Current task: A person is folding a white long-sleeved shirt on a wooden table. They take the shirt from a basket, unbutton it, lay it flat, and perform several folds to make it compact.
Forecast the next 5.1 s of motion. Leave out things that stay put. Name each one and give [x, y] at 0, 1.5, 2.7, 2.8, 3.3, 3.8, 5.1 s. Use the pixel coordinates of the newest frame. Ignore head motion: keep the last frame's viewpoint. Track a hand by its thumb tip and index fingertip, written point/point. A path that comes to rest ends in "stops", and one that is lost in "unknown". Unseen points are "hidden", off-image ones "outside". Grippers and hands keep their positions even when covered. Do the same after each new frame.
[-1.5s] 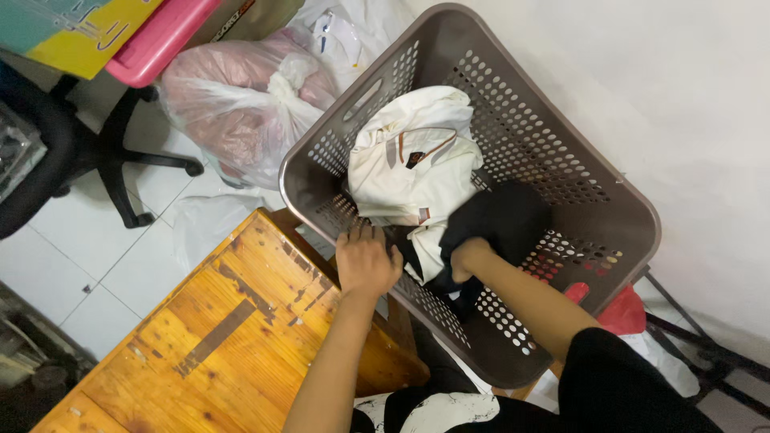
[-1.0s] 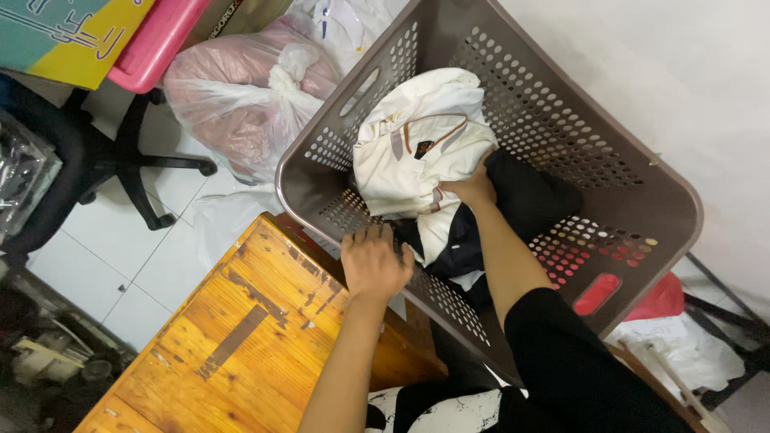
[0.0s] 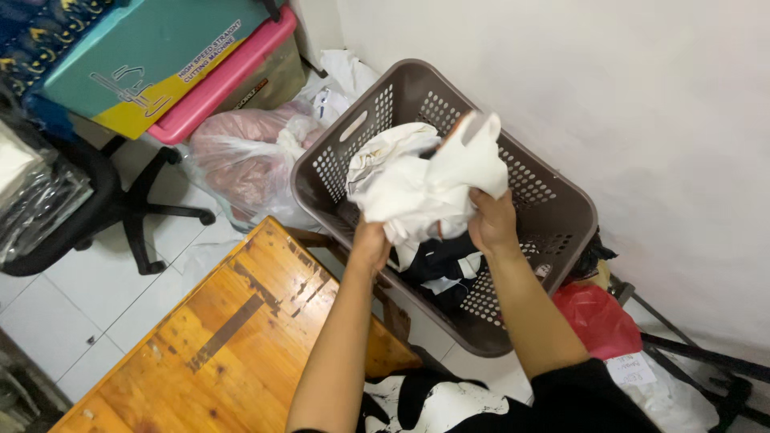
white long-sleeved shirt with brown and grey trim: [431, 190] [200, 427] outside outside outside outside outside
left hand: [407, 229]/[401, 211] [251, 359]/[233, 347] outside outside outside outside outside
right hand: [470, 189]/[475, 161] [356, 338]/[351, 316] outside/[330, 428] outside outside outside/[325, 432] outside

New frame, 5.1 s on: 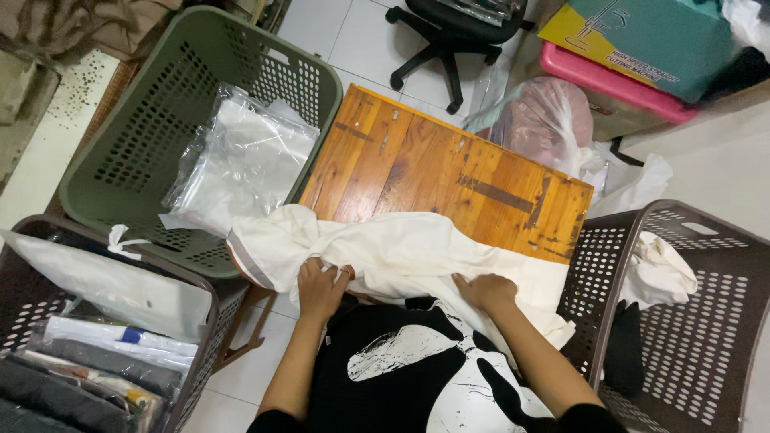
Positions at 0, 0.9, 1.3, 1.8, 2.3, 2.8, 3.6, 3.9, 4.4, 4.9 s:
white long-sleeved shirt with brown and grey trim: [403, 256] [367, 246] [362, 222] [395, 240] [417, 256] [423, 268] [419, 265] [418, 262] [427, 265] [425, 267]
left hand: [348, 272]/[337, 275] [323, 277]/[321, 271] [300, 262]/[298, 249] [337, 258]/[317, 231] [335, 269]/[304, 244] [345, 270]/[340, 247] [366, 273]/[362, 274] [347, 271]/[347, 275] [415, 261]/[425, 236] [435, 256]/[442, 248]
right hand: [452, 276]/[479, 292] [391, 54]/[381, 55] [392, 69]/[401, 52] [414, 294]/[420, 267] [516, 341]/[539, 326] [547, 340]/[565, 325] [495, 315]/[503, 289] [500, 315]/[505, 295] [495, 326]/[503, 333] [505, 330]/[515, 303]

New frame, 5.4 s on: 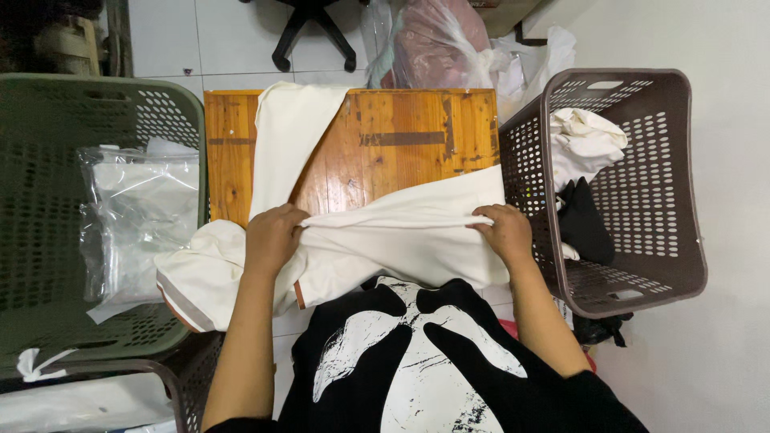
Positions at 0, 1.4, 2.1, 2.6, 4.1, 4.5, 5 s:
white long-sleeved shirt with brown and grey trim: [359, 238] [348, 242] [368, 240] [343, 237] [337, 249] stops
left hand: [301, 229]/[307, 221] [244, 246]/[241, 246] [296, 257]/[292, 259] [397, 253]/[389, 237] [353, 270]/[344, 240] [328, 241]/[336, 234] [322, 261]/[354, 237]
right hand: [475, 225]/[475, 215] [449, 230]/[455, 218] [551, 199]/[545, 188] [406, 258]/[403, 255] [369, 234]/[347, 205] [343, 286]/[330, 237] [354, 274]/[357, 208]

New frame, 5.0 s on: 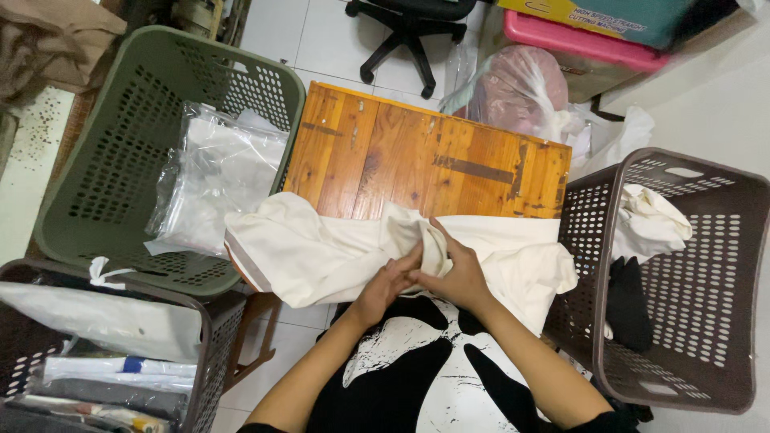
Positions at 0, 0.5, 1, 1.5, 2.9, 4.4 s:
white long-sleeved shirt with brown and grey trim: [403, 253] [429, 252] [402, 254] [407, 252] [440, 256] [448, 264]
left hand: [395, 256]/[425, 245] [288, 253]/[285, 247] [282, 286]/[275, 290] [329, 265]/[308, 254] [419, 274]/[425, 269] [396, 243]/[400, 248]
right hand: [412, 279]/[432, 219] [604, 255]/[613, 239] [458, 249]/[475, 213] [387, 262]/[380, 259] [406, 245]/[398, 237] [406, 258]/[405, 244]

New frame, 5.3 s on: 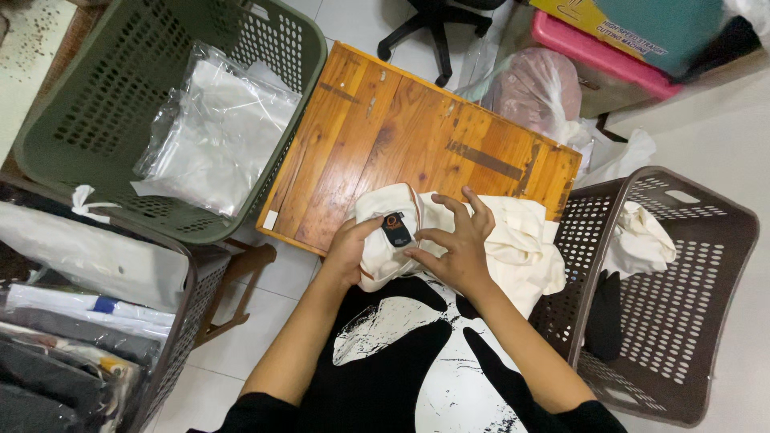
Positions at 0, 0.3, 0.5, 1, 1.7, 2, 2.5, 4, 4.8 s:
white long-sleeved shirt with brown and grey trim: [457, 244] [459, 243] [459, 243] [465, 245] [496, 231] [489, 234] [481, 233] [479, 237] [474, 225]
left hand: [386, 216]/[389, 216] [394, 218]/[396, 221] [398, 222]/[396, 221] [375, 202]/[400, 225] [396, 243]/[397, 236] [455, 221]/[449, 191] [436, 206]/[439, 216] [398, 203]/[411, 204] [407, 184]/[414, 180]
right hand: [405, 247]/[421, 239] [412, 235]/[419, 234] [421, 236]/[418, 235] [422, 237]/[413, 220] [573, 189]/[575, 182] [543, 195]/[538, 185] [536, 204]/[519, 192] [429, 246]/[432, 240] [417, 237]/[422, 237]

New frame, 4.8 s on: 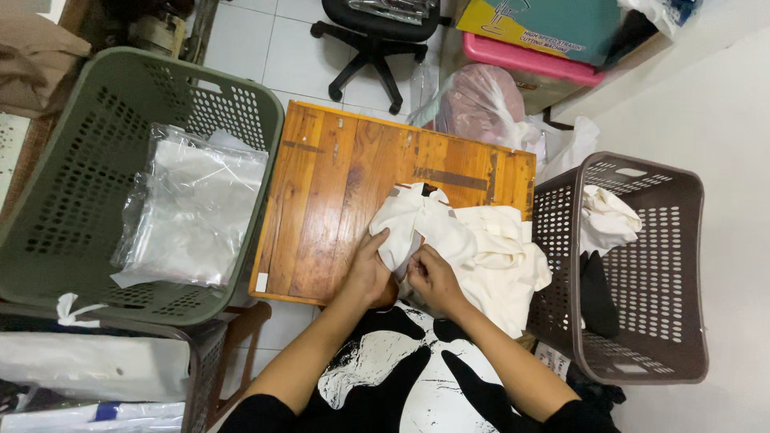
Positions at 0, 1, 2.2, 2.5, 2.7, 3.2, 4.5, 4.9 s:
white long-sleeved shirt with brown and grey trim: [457, 247] [448, 252] [465, 262] stops
left hand: [388, 223]/[392, 217] [378, 240]/[370, 227] [389, 231]/[369, 215] [412, 257]/[407, 250] [407, 257]/[407, 251] [383, 266]/[348, 250] [407, 271]/[416, 265] [428, 293]/[423, 269]
right hand: [408, 269]/[413, 268] [551, 294]/[545, 298] [454, 244]/[447, 250] [456, 236]/[445, 238] [455, 239]/[470, 224] [444, 276]/[458, 252] [438, 271]/[440, 271] [446, 267]/[449, 271]

